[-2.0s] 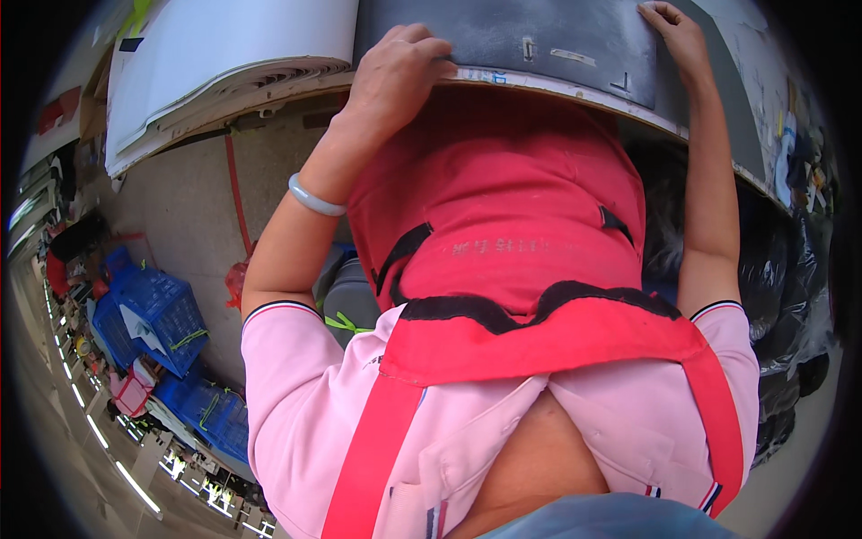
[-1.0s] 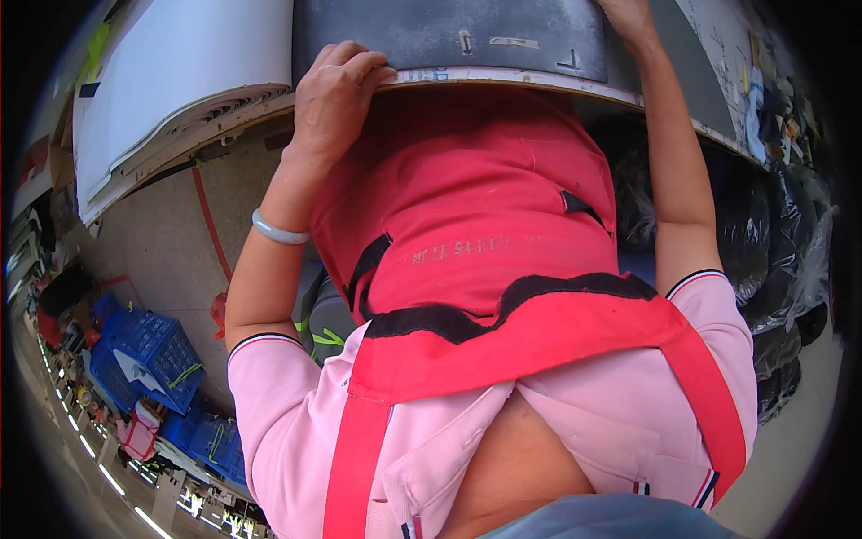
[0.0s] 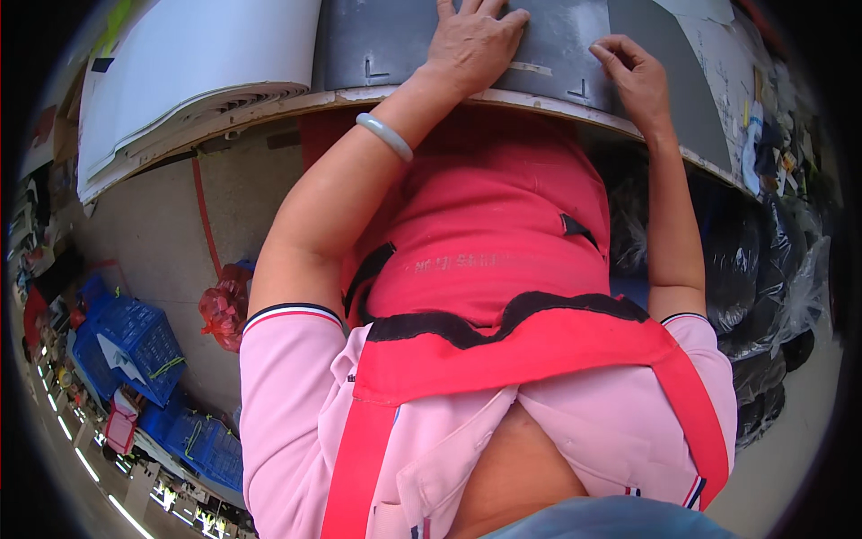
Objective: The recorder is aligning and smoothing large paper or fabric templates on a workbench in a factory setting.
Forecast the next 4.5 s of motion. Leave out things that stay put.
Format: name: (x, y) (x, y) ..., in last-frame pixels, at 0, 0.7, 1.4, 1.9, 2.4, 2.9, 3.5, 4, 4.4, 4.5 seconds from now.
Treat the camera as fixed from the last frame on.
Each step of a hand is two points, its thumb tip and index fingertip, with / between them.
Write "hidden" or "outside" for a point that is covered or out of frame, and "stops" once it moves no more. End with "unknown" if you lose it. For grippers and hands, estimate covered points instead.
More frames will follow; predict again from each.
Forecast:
thin silver marking pen: hidden (591, 89) (597, 8) outside outside outside outside outside stops
right hand: (599, 50)/(599, 49) (595, 92)/(595, 90) (600, 9)/(600, 11) outside outside outside outside outside outside outside

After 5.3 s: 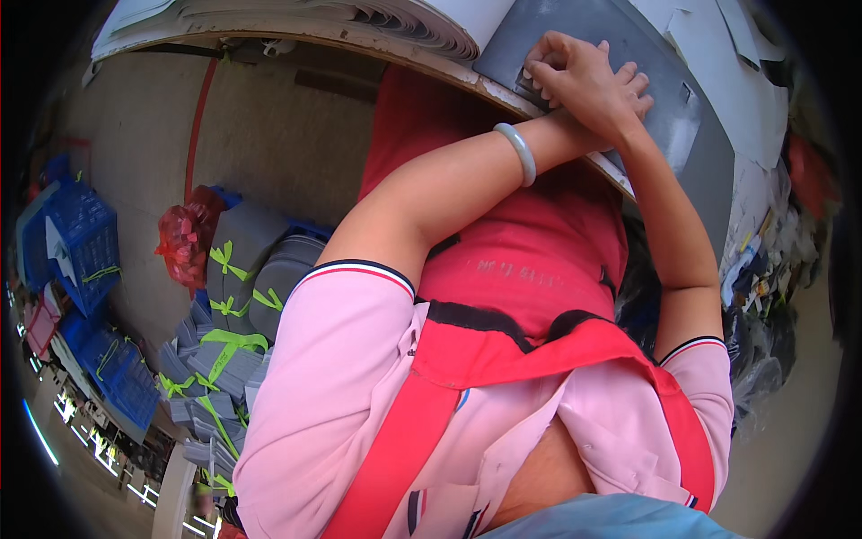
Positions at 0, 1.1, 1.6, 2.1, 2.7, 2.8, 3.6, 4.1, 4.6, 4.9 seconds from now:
gray slotted marking template: (603, 74) (603, 74) (603, 74) (646, 95) (615, 85) (640, 101) (664, 92) (627, 79) (588, 96) (584, 92)
gray sheet with white backing: (708, 162) (708, 162) (708, 162) (611, 136) (610, 139) (623, 149) outside outside outside outside
left hand: (639, 121)/(647, 98) (639, 111)/(647, 93) (635, 111)/(637, 94) (613, 162)/(625, 146) (603, 142)/(608, 140) (613, 147)/(620, 145) unknown
right hand: (529, 64)/(534, 68) (573, 77)/(574, 70) (701, 132)/(699, 129) (744, 150)/(743, 143) (718, 140)/(714, 134) (732, 161)/(729, 152) (717, 194)/(704, 168) (721, 164)/(712, 146) (685, 131)/(683, 127) (685, 132)/(684, 135)

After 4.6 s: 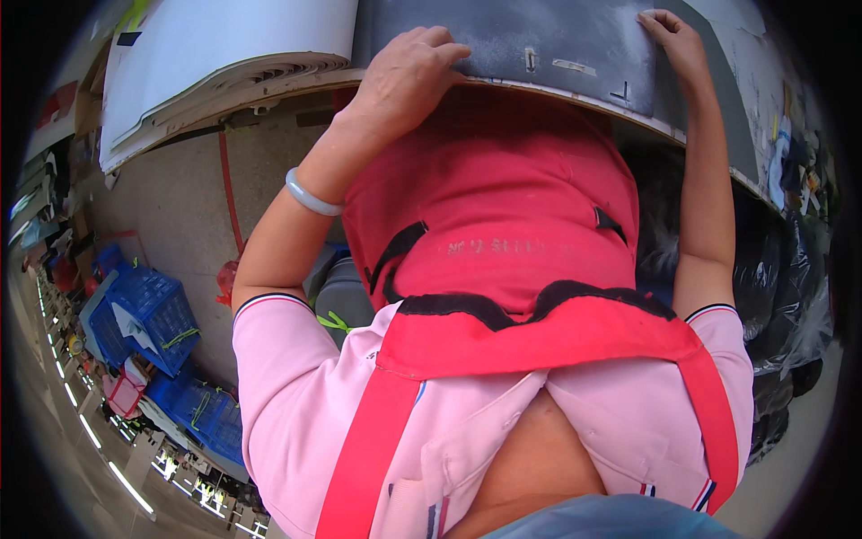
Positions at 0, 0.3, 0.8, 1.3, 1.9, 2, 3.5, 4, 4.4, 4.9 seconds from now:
gray slotted marking template: (519, 30) (514, 29) (510, 32) (511, 31) (533, 15) (530, 13) (506, 11) stops
thin silver marking pen: hidden hidden hidden hidden hidden hidden (619, 81) outside outside outside
left hand: (458, 67)/(463, 52) (449, 57)/(452, 41) (450, 63)/(446, 46) (448, 63)/(441, 52) (505, 64)/(496, 58) (525, 61)/(516, 57) unknown
right hand: (644, 20)/(642, 18) (643, 20)/(644, 24) (638, 15)/(640, 20) (634, 13)/(636, 15) (635, 12)/(636, 11) (636, 12)/(636, 12) (621, 83)/(626, 85) outside outside outside

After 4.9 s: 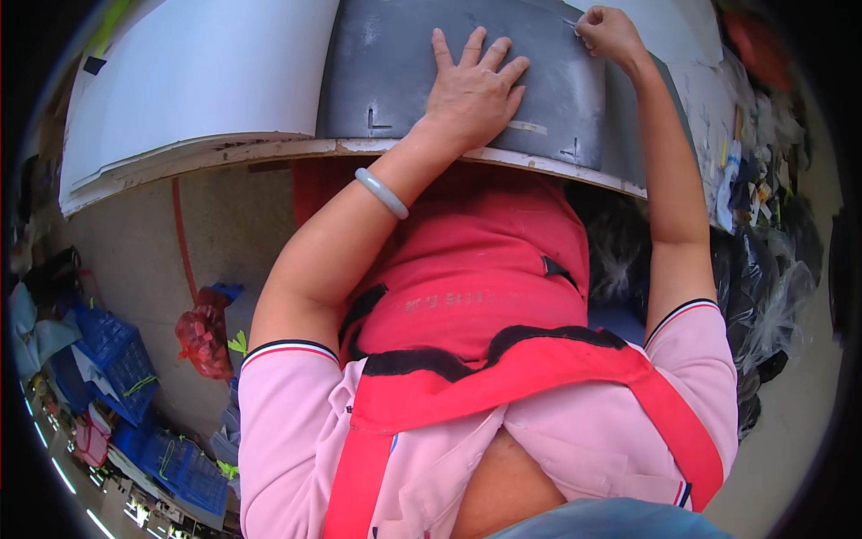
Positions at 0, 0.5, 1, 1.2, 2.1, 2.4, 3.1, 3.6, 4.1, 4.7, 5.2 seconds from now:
gray slotted marking template: (466, 73) (466, 73) (466, 73) (466, 73) (466, 73) (466, 73) (466, 73) (466, 73) (536, 53) (520, 68) (514, 70)
gray sheet with white backing: (620, 132) (620, 132) (620, 132) (620, 132) (620, 132) (620, 132) (620, 132) (620, 132) (522, 133) (526, 131) (549, 148)
thin silver marking pen: (572, 23) outside outside outside (387, 106) (377, 99) hidden hidden hidden hidden hidden
left hand: (517, 88)/(522, 58) (523, 91)/(523, 60) (524, 88)/(523, 57) (526, 88)/(523, 59) (527, 87)/(527, 55) (524, 90)/(523, 55) (524, 80)/(520, 46) (520, 82)/(516, 56) (490, 150)/(494, 127) (476, 136)/(486, 121) (515, 147)/(514, 128)
right hand: (579, 23)/(582, 26) outside outside outside (383, 98)/(392, 96) (379, 107)/(381, 100) (438, 74)/(433, 61) (609, 56)/(606, 54) (644, 56)/(638, 47) (631, 66)/(626, 61) (630, 68)/(624, 64)

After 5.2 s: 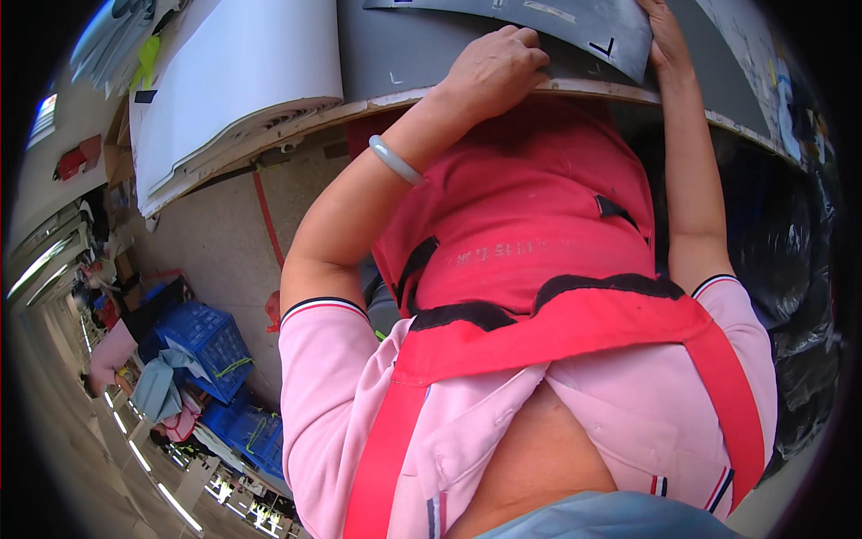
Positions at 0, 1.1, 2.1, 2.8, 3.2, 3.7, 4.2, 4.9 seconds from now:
gray slotted marking template: (519, 8) (514, 18) (698, 23) outside (528, 11) (494, 19) (479, 35) (477, 42)
gray sheet with white backing: (552, 59) (551, 61) (542, 31) outside (261, 71) (238, 87) stops
left hand: (539, 77)/(535, 60) (531, 69)/(527, 71) (655, 64)/(653, 56) outside (170, 145)/(174, 161) (396, 44)/(400, 43) (433, 84)/(422, 65) (433, 83)/(422, 71)

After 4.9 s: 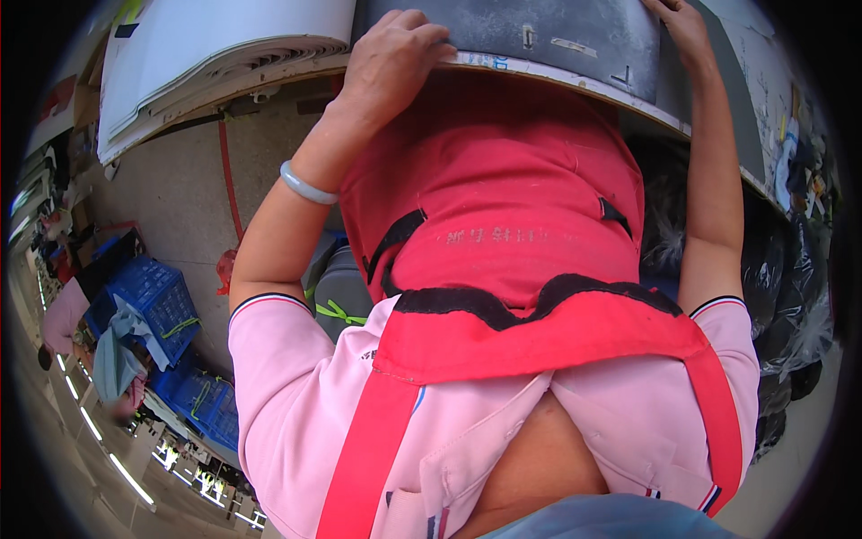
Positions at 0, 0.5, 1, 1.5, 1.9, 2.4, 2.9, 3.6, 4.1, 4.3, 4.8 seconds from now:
thin silver marking pen: hidden hidden hidden hidden hidden (614, 76) (625, 71) outside outside outside outside
left hand: (451, 49)/(441, 34) (442, 48)/(436, 38) (445, 50)/(436, 38) (563, 11)/(552, 8) outside outside outside (559, 7)/outside stops
right hand: outside/(645, 3) outside outside/(642, 0) outside (655, 29)/(655, 29) (626, 77)/(627, 71) (629, 74)/(632, 77) outside outside outside outside

